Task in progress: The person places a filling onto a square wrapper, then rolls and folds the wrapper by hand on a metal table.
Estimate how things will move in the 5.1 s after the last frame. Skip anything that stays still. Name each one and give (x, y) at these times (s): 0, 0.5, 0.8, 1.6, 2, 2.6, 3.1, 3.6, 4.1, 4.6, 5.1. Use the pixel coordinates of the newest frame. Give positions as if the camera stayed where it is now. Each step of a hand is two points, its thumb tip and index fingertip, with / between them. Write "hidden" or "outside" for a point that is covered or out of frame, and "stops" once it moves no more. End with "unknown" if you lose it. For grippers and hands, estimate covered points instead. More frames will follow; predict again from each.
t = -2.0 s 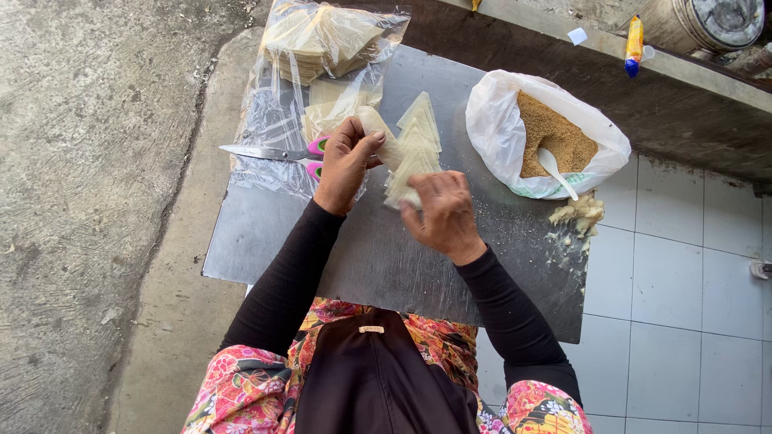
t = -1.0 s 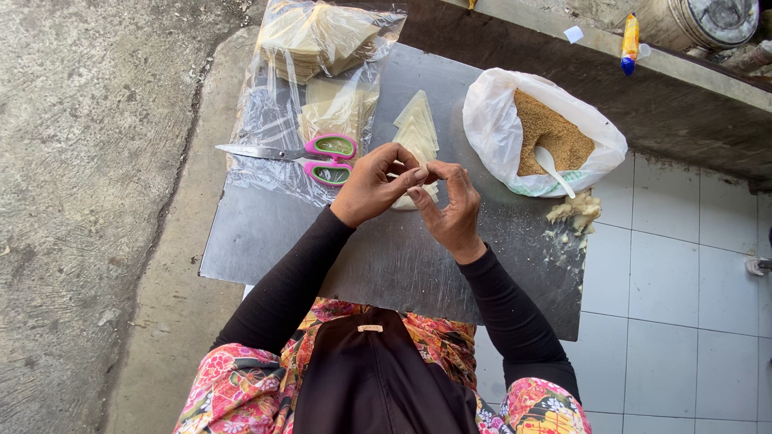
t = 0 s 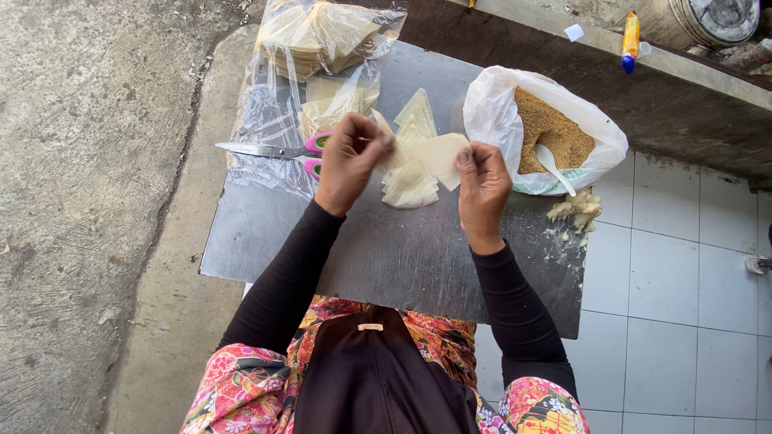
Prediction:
thin triangular pastry wrapper: (385, 142) (368, 134) (368, 133) (370, 133) (373, 131) (414, 164) (416, 166) (412, 163) hidden hidden hidden
thin triangular pastry wrapper: (439, 157) (409, 186) (405, 186) (406, 190) (402, 196) (405, 203) (405, 203) (405, 203) (405, 203) hidden hidden
thin triangular pastry wrapper: hidden hidden hidden hidden hidden (422, 169) (427, 169) (428, 165) (436, 160) (410, 196) (409, 195)
left hand: (386, 138)/(377, 135) (365, 122)/(364, 123) (365, 122)/(366, 124) (370, 123)/(368, 126) (372, 126)/(372, 127) (408, 158)/(426, 165) (407, 158)/(406, 139) (404, 152)/(404, 147) (378, 124)/(380, 129) (388, 129)/(390, 133) (401, 150)/(395, 145)
right hand: (461, 154)/(460, 152) (402, 195)/(399, 184) (398, 204)/(396, 195) (405, 207)/(400, 201) (393, 218)/(402, 202) (421, 173)/(428, 152) (433, 170)/(442, 147) (434, 168)/(438, 150) (446, 165)/(452, 157) (409, 211)/(408, 200) (404, 210)/(405, 201)

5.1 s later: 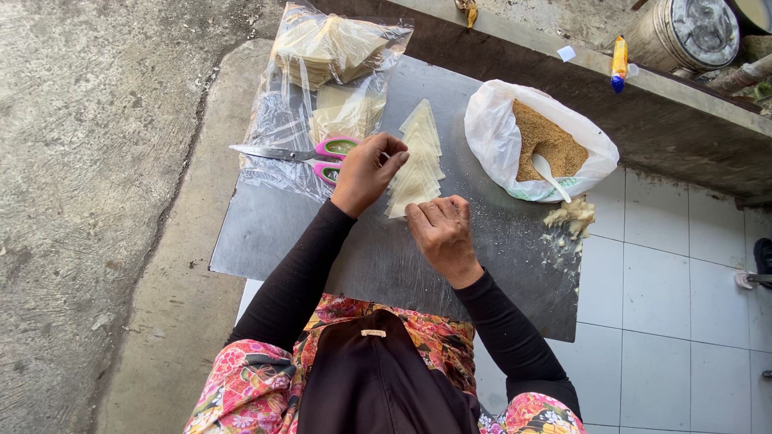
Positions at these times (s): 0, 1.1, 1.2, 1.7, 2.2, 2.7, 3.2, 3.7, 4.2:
left hand: (406, 155)/(400, 151) (410, 185)/(405, 182) (410, 186)/(405, 183) (411, 186)/(405, 182) (411, 210)/(410, 203) (400, 222)/(413, 202) (402, 226)/(412, 205) stops
right hand: (408, 213)/(409, 205) (410, 224)/(407, 217) (406, 230)/(406, 223) (403, 250)/(405, 229) (403, 251)/(404, 231) (466, 244)/(459, 223) (553, 247)/(546, 216) (556, 241)/(546, 223) (527, 239)/(514, 223)

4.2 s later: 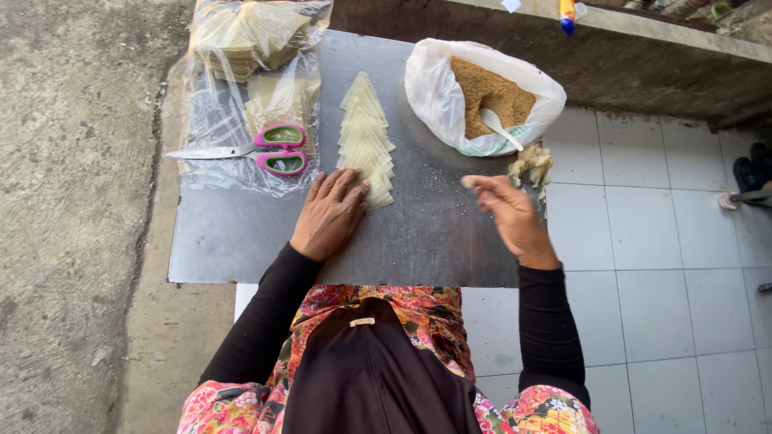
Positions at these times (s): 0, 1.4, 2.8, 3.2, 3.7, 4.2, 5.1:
left hand: (362, 207)/(366, 184) (361, 176)/(355, 171) (362, 175)/(349, 163) (363, 178)/(353, 153) stops
right hand: (484, 198)/(470, 184) (403, 172)/(367, 159) (393, 153)/(360, 150) (394, 141)/(359, 136) (392, 139)/(358, 133) (394, 126)/(360, 119) (420, 143)/(397, 146)

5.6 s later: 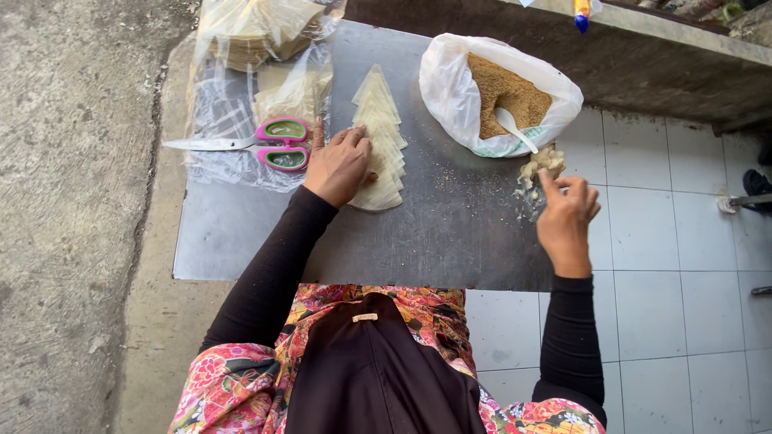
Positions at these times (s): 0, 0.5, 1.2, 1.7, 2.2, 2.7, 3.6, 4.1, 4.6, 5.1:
left hand: (374, 176)/(363, 146) (378, 179)/(367, 145) (377, 188)/(368, 145) (379, 188)/(367, 148) (382, 189)/(367, 143) (380, 188)/(367, 147) (359, 134)/(372, 113) (356, 133)/(368, 118) (359, 130)/(368, 119) (359, 127)/(366, 117)
right hand: (554, 198)/(540, 175) (542, 207)/(528, 192) (376, 160)/(373, 127) (376, 169)/(387, 120) (385, 161)/(377, 133) (382, 131)/(376, 108) (385, 122)/(377, 107) (384, 105)/(377, 90) (385, 97)/(386, 75) (513, 163)/(492, 146)

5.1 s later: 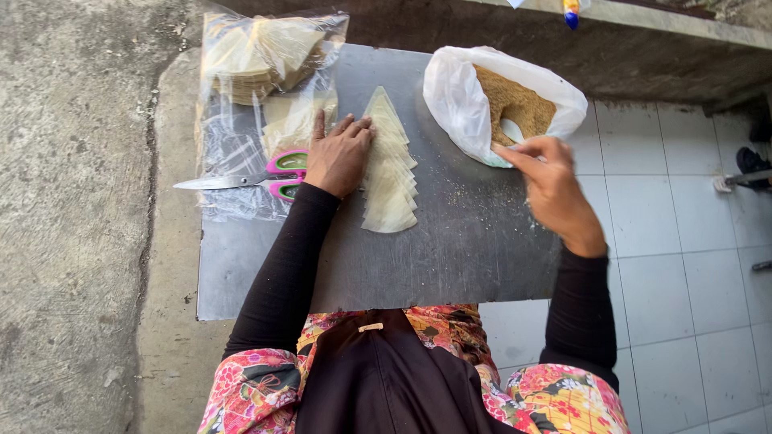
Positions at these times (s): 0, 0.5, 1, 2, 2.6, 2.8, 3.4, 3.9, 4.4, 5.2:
left hand: (363, 141)/(369, 131) (366, 141)/(371, 127) (365, 140)/(371, 127) (362, 145)/(370, 132) (363, 144)/(374, 128) (364, 143)/(374, 128) (364, 140)/(372, 124) (365, 134)/(364, 121) stops
right hand: (522, 170)/(500, 155) (550, 222)/(532, 198) (538, 196)/(519, 188) (413, 114)/(383, 108) (413, 101)/(384, 92) (417, 104)/(391, 95) (472, 172)/(481, 173) (539, 218)/(547, 216) (546, 211)/(538, 211) (535, 241)/(527, 226)

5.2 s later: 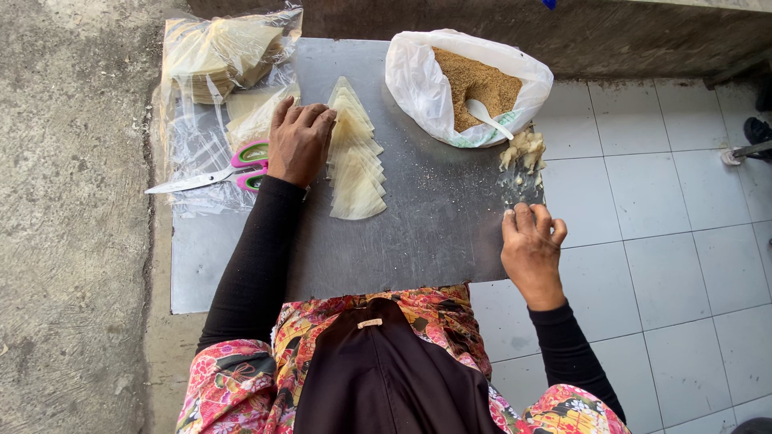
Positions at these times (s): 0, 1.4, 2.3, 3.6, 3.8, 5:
white plastic spoon: (486, 117) (486, 121) (484, 118) (411, 208) (386, 239) (407, 221)
thin triangular pastry wrapper: (356, 200) (356, 200) (356, 200) (369, 240) (368, 247) (363, 249)
left hand: (329, 123)/(332, 113) (347, 229)/(331, 215) (345, 220)/(332, 210) (350, 242)/(343, 233) (348, 248)/(344, 241) (343, 249)/(341, 246)
right hand: (515, 229)/(507, 214) (499, 135)/(509, 123) (493, 136)/(499, 126) (439, 210)/(432, 205) (417, 238)/(413, 232) (437, 228)/(435, 219)

